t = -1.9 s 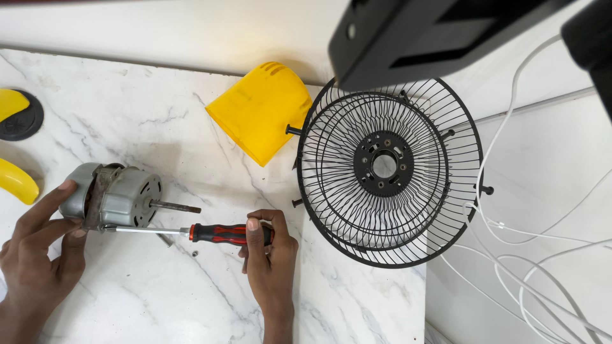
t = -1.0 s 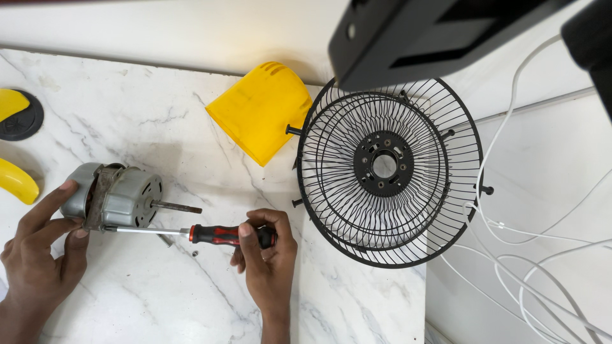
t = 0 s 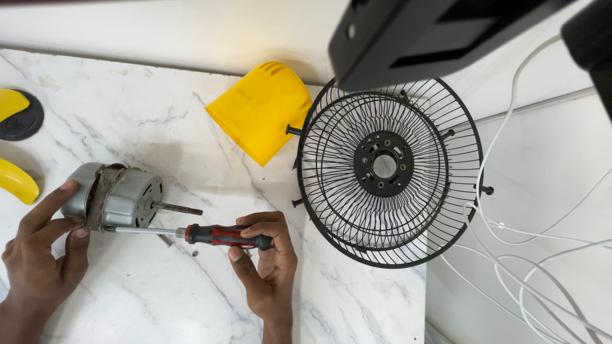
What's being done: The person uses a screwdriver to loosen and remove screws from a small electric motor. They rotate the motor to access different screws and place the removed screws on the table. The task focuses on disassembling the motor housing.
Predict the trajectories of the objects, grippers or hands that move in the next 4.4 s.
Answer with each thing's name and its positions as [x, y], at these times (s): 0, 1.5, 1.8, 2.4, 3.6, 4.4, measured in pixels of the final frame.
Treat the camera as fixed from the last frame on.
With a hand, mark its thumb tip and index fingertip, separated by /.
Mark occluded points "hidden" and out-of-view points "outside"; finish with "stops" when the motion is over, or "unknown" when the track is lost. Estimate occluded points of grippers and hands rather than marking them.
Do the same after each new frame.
right hand: [234, 250]/[246, 237] [251, 224]/[249, 220] [240, 237]/[247, 226] [248, 226]/[244, 222] [236, 232]/[243, 221] [237, 233]/[244, 219]

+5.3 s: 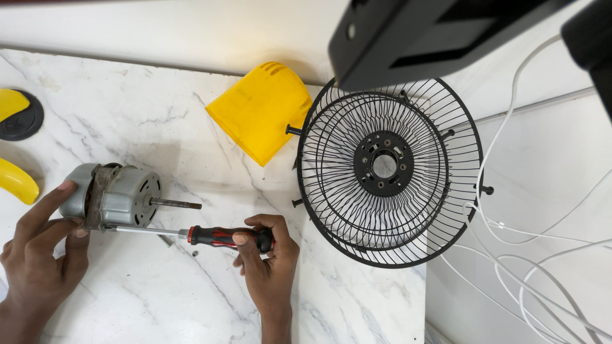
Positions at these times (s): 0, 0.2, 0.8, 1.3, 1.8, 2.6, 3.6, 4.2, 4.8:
right hand: [236, 232]/[246, 223] [233, 234]/[244, 226] [231, 235]/[243, 224] [233, 230]/[245, 226] [232, 235]/[246, 219] [236, 229]/[247, 219] [244, 230]/[249, 228] [250, 223]/[248, 229] [238, 250]/[246, 235]

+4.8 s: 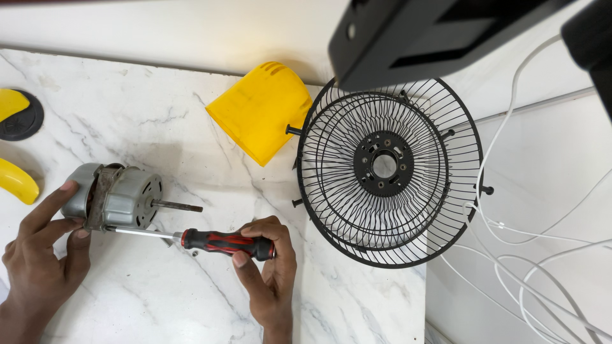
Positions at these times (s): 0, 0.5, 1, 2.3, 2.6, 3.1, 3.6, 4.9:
right hand: [238, 251]/[246, 235] [241, 230]/[249, 223] [249, 222]/[249, 226] [248, 226]/[247, 228] [244, 223]/[246, 221] [249, 215]/[249, 221] [240, 230]/[247, 226] [237, 240]/[249, 226]

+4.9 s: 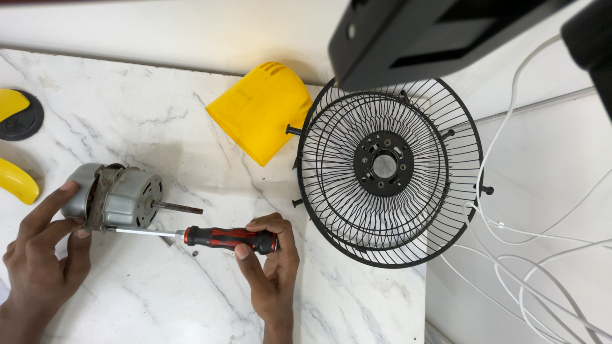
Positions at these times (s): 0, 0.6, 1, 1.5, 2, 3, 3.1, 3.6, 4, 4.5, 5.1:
right hand: [238, 241]/[250, 228] [238, 234]/[244, 224] [243, 227]/[249, 226] [243, 224]/[251, 215] [242, 223]/[248, 218] [237, 253]/[241, 240] [240, 235]/[241, 231] [250, 223]/[241, 223] [243, 220]/[244, 219] [236, 245]/[242, 239] [235, 230]/[242, 219]

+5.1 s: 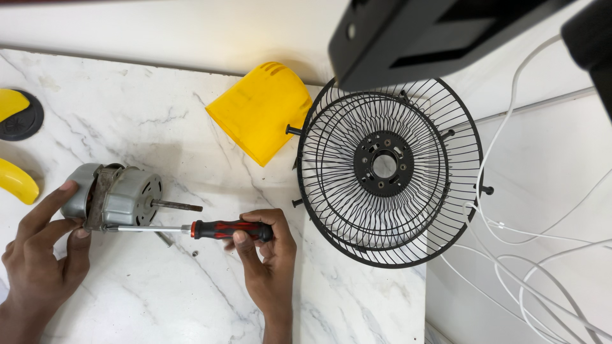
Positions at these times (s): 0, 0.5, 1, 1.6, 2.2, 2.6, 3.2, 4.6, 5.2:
right hand: [234, 229]/[241, 219] [233, 233]/[245, 222] [237, 246]/[245, 228] [242, 230]/[242, 232] [239, 243]/[248, 227] [238, 243]/[248, 234] [244, 238]/[247, 229] [237, 232]/[246, 219] [234, 239]/[248, 220]

